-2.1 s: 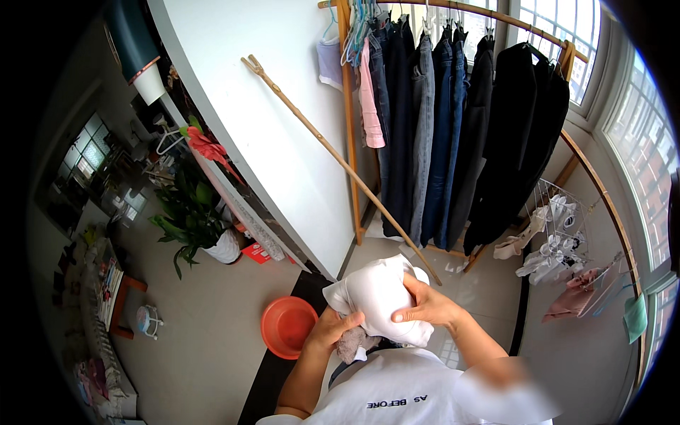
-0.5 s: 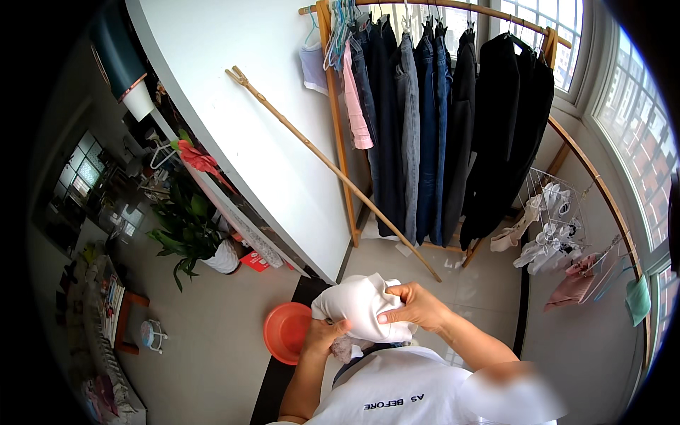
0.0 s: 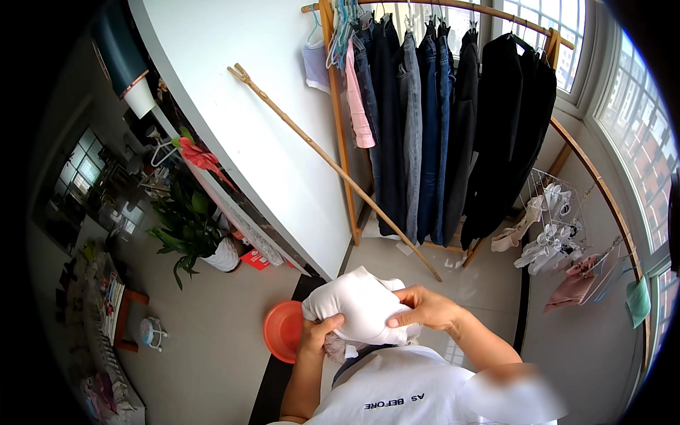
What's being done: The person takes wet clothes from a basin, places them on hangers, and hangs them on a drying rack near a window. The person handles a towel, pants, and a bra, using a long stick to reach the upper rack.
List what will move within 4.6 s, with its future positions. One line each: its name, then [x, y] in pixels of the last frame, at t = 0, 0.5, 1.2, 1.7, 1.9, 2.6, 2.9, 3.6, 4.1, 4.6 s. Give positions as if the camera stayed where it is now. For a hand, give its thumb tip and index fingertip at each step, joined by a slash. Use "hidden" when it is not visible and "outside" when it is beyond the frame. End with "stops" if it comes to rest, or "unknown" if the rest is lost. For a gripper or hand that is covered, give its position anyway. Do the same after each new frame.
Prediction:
white bra: [361, 306] [364, 303] [377, 278] [380, 315] [392, 316] [379, 300] [405, 306] [409, 311] [396, 311] [398, 311]
bunch of taupe, pink and teal cloths: [341, 347] [344, 343] [356, 310] [359, 339] [357, 339] [347, 331] stops
left hand: [340, 319]/[342, 297] [337, 304]/[343, 293] [369, 291]/[350, 270] [377, 294]/[371, 284] [373, 296]/[373, 289] [354, 290]/[361, 285] [357, 294]/[362, 281] [367, 296]/[364, 288] [359, 279]/[359, 287] [373, 297]/[368, 289]
right hand: [388, 325]/[378, 313] [392, 303]/[386, 294] [381, 291]/[373, 276] [379, 297]/[371, 295] [375, 291]/[375, 273] [399, 274]/[392, 270] [400, 267]/[405, 271] [400, 278]/[409, 285] [389, 301]/[395, 296] [392, 295]/[400, 294]

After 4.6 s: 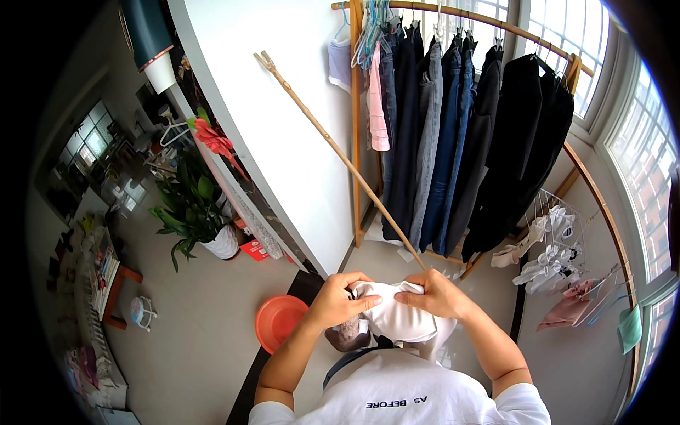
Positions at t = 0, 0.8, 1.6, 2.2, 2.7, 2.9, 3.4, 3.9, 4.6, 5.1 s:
white bra: [402, 314] [387, 304] [390, 307] [393, 273] [397, 274] [402, 274] [392, 279] [381, 280] stops
bunch of taupe, pink and teal cloths: [348, 333] [345, 324] [349, 313] [355, 334] [365, 333] [373, 334] [367, 326] stops
left hand: [379, 299]/[374, 290] [356, 290]/[358, 284] [367, 276]/[362, 261] [371, 288]/[370, 280] [372, 287]/[381, 292] [384, 297]/[388, 299] [366, 282]/[374, 284] [341, 285]/[350, 281] [367, 293]/[365, 282] [360, 288]/[363, 286]
right hand: [398, 298]/[406, 298] [419, 295]/[413, 283] [382, 283]/[385, 279] [413, 256]/[405, 252] [415, 256]/[405, 253] [420, 256]/[411, 254] [403, 271]/[401, 264] [399, 270]/[404, 260] [384, 290]/[388, 266] [376, 289]/[380, 274]

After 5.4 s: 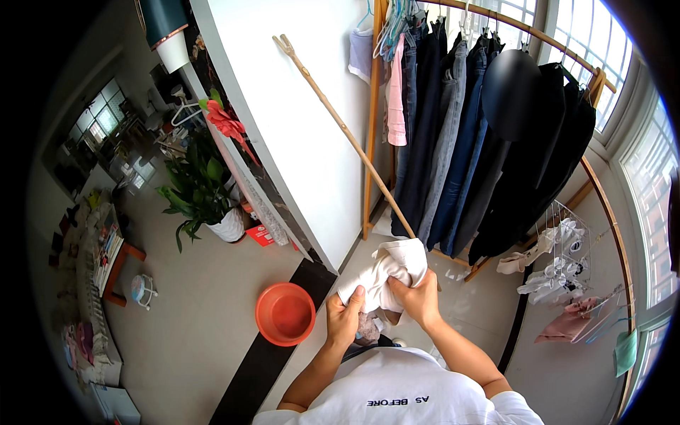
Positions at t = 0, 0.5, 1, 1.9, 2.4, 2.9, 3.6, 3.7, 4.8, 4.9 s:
white bra: [387, 274] [385, 277] [387, 282] [383, 287] [383, 283] [386, 286] [367, 280] [366, 272] [379, 270] [379, 274]
bunch of taupe, pink and teal cloths: [368, 327] [366, 329] [368, 327] [376, 329] [376, 329] [375, 332] [353, 319] [351, 313] [357, 334] [358, 334]
left hand: [361, 288]/[368, 292] [369, 292]/[374, 288] [375, 291]/[373, 281] [377, 291]/[376, 282] [379, 290]/[375, 278] [381, 291]/[379, 279] [339, 276]/[339, 270] [340, 275]/[340, 268] [351, 282]/[358, 281] [352, 283]/[358, 283]
right hand: [389, 280]/[394, 268] [386, 284]/[386, 282] [398, 293]/[389, 290] [390, 295]/[389, 286] [395, 294]/[390, 279] [406, 287]/[400, 287] [417, 274]/[413, 272] [416, 270]/[414, 269] [388, 284]/[399, 261] [385, 289]/[395, 265]

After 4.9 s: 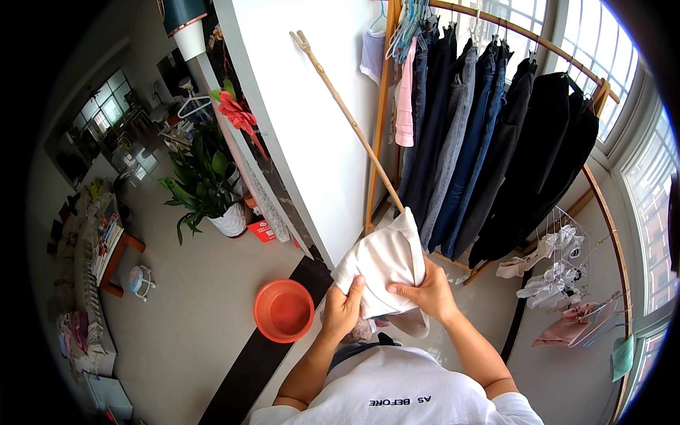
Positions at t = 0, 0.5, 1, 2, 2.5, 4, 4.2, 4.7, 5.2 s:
white bra: [386, 269] [386, 269] [381, 278] [376, 274] [389, 285] [459, 244] [464, 251] [484, 251] [461, 255]
bunch of taupe, pink and teal cloths: [362, 328] [371, 329] [360, 332] [366, 327] [357, 332] [373, 336] [373, 329] [376, 333] [370, 315]
left hand: [359, 276]/[364, 278] [375, 282]/[372, 271] [359, 289]/[362, 275] [352, 278]/[365, 272] [352, 280]/[364, 290] [395, 321]/[394, 309] [400, 311]/[394, 270] [392, 307]/[399, 312] [358, 294]/[380, 287]
right hand: [391, 283]/[401, 261] [393, 281]/[401, 266] [412, 271]/[417, 279] [404, 299]/[406, 287] [415, 264]/[409, 261] [492, 183]/[478, 197] [506, 180]/[492, 193] [533, 181]/[521, 188] [527, 208]/[500, 207]

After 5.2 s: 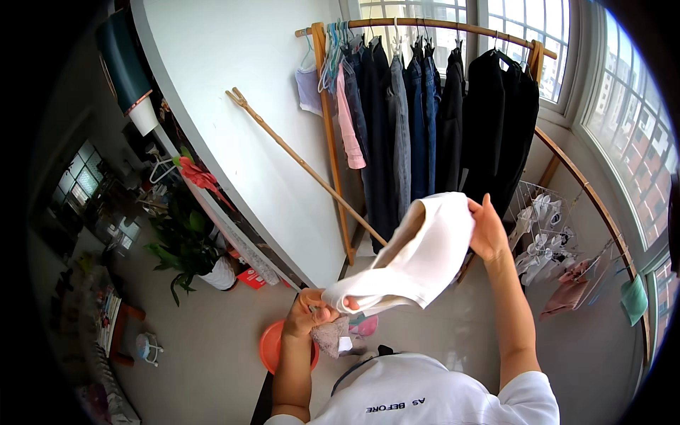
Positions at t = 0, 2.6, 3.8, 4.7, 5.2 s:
white bra: [416, 258] [344, 198] [334, 189] [341, 198] [336, 198]
blue wire hanger: hidden [346, 63] [346, 63] [347, 61] [335, 52]
left hand: [323, 316]/[345, 306] [335, 213]/[348, 210] [331, 200]/[340, 204] [337, 212]/[349, 210] [330, 210]/[341, 211]
right hand: [478, 194]/[452, 202] [380, 85]/[372, 85] [368, 80]/[358, 76] [344, 65]/[350, 63] [337, 67]/[342, 58]

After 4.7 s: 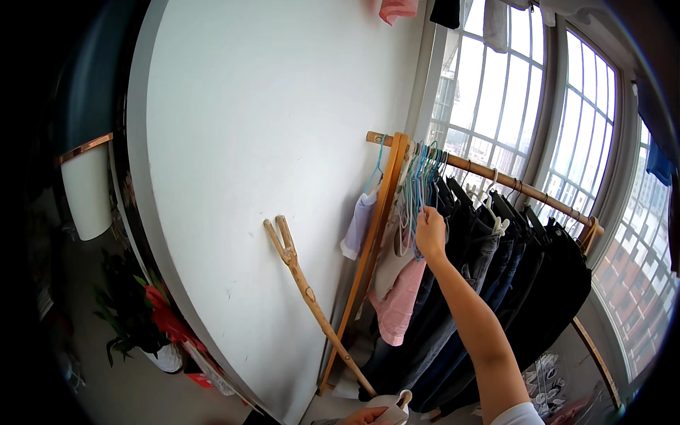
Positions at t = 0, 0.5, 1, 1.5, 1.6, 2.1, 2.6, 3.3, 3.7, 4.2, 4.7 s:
white bra: [391, 408] [387, 409] [396, 421] [426, 424] outside outside outside outside outside outside outside
blue wire hanger: [423, 207] [428, 200] [463, 273] [507, 401] [511, 410] outside outside outside outside outside [567, 424]
left hand: outside/[398, 421] outside/[389, 422] outside/[400, 421] [416, 420]/[424, 407] [429, 420]/[435, 409] outside/[454, 424] outside outside outside [488, 424]/[489, 422] [494, 415]/[491, 416]
right hand: [420, 213]/[423, 209] [427, 226]/[431, 211] [471, 356]/[480, 321] [521, 403]/[511, 397] [522, 417]/[515, 411] outside outside outside outside outside/[575, 424] [583, 422]/[579, 416]

